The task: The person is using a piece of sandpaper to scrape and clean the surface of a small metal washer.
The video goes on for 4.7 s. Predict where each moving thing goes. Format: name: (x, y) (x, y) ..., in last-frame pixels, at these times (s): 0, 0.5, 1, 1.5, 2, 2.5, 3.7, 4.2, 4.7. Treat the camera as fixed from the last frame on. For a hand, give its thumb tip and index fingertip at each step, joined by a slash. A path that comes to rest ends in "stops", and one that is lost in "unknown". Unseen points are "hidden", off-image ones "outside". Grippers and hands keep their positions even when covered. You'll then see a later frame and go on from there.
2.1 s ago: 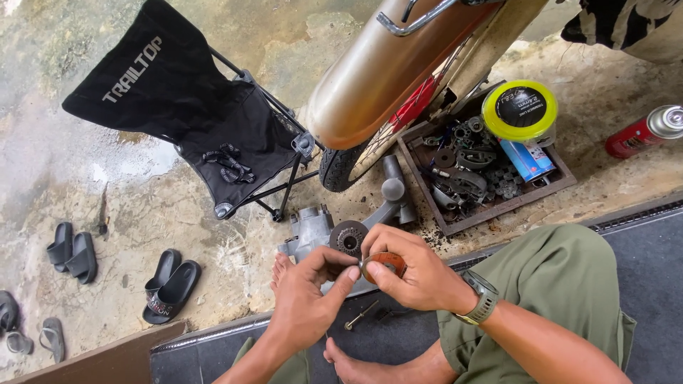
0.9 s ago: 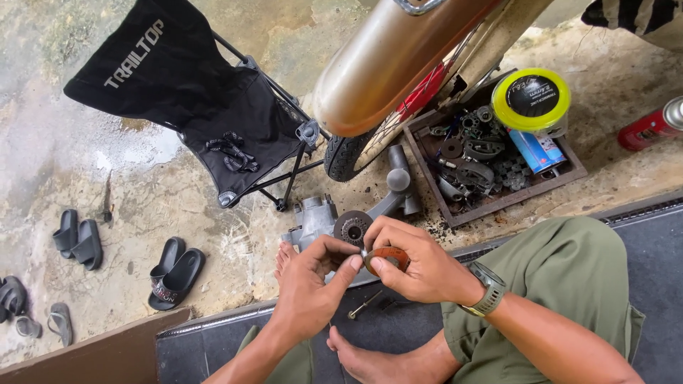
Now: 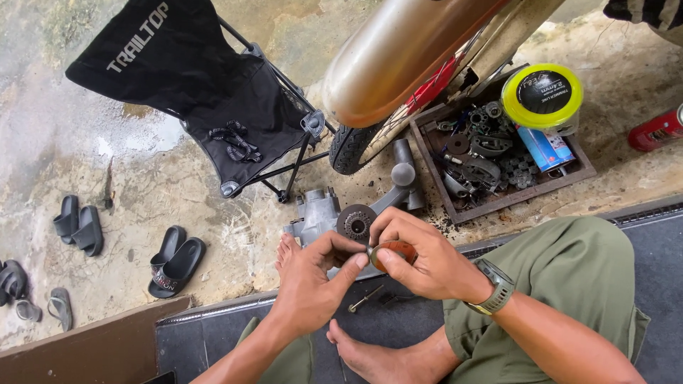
orange abrasive disc: (394, 255) (397, 255) (397, 255) (400, 250) (398, 252) (400, 235) (395, 232) (391, 243) (397, 231)
right hand: (383, 258)/(387, 257) (386, 255)/(390, 255) (387, 256)/(389, 255) (391, 254)/(395, 253) (394, 257)/(393, 249) (395, 237)/(393, 229) (388, 237)/(385, 232) (385, 251)/(383, 231) (394, 235)/(394, 214)

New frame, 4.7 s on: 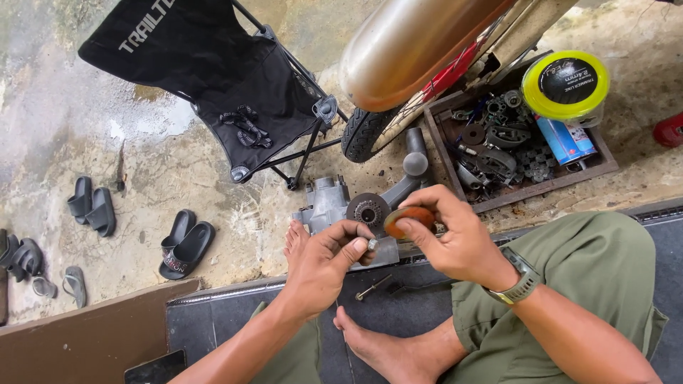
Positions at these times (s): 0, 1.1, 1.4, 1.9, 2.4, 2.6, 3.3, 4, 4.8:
orange abrasive disc: (410, 222) (391, 230) (393, 240) (384, 245) (380, 250) (381, 247) (388, 244) (389, 253) (398, 259)
right hand: (406, 227)/(407, 205) (396, 244)/(378, 207) (388, 269)/(376, 215) (383, 272)/(370, 231) (377, 276)/(373, 233) (377, 275)/(376, 239) (378, 271)/(380, 237) (377, 278)/(380, 245) (380, 281)/(385, 250)

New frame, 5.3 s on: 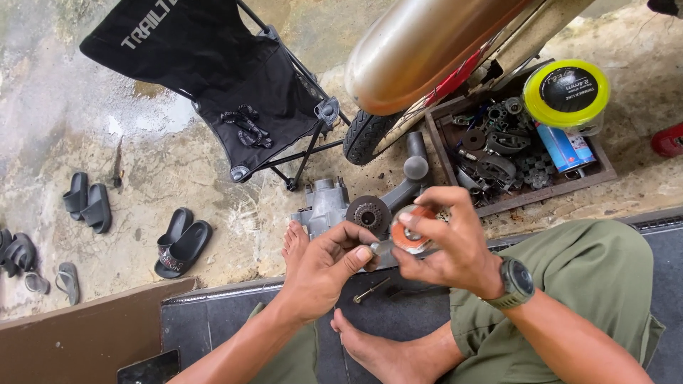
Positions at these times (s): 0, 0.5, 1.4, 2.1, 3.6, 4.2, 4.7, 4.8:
orange abrasive disc: (413, 230) (402, 244) (406, 247) (407, 257) (402, 247) (402, 256) (412, 244) (410, 248)
right hand: (398, 248)/(405, 218) (391, 265)/(390, 239) (397, 265)/(387, 249) (397, 274)/(390, 252) (393, 269)/(385, 242) (392, 274)/(387, 250) (398, 265)/(394, 234) (395, 269)/(392, 238)

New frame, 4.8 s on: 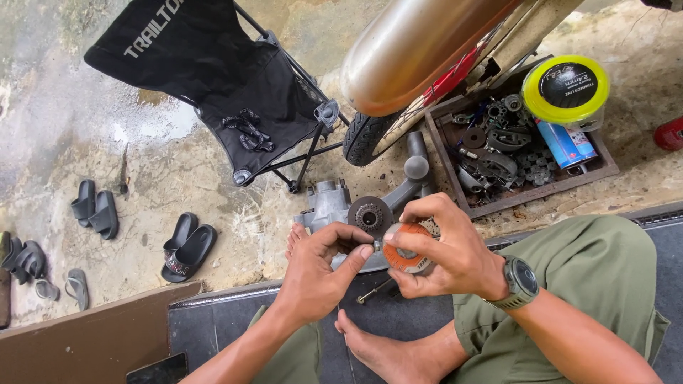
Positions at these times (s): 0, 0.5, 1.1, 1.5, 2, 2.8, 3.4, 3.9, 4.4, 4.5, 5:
left hand: (366, 254)/(369, 242) (366, 254)/(370, 243) (365, 255)/(370, 243) (363, 254)/(367, 243) (364, 254)/(368, 244) (366, 256)/(370, 245) (365, 255)/(370, 244) (367, 257)/(370, 246) (366, 260)/(368, 251) stops
right hand: (394, 269)/(390, 238) (392, 273)/(385, 247) (390, 269)/(385, 243) (388, 278)/(384, 251) (387, 276)/(384, 249) (391, 266)/(386, 237) (388, 270)/(384, 242) (390, 263)/(386, 236) (389, 277)/(385, 246) (392, 271)/(386, 241) (394, 262)/(390, 235)

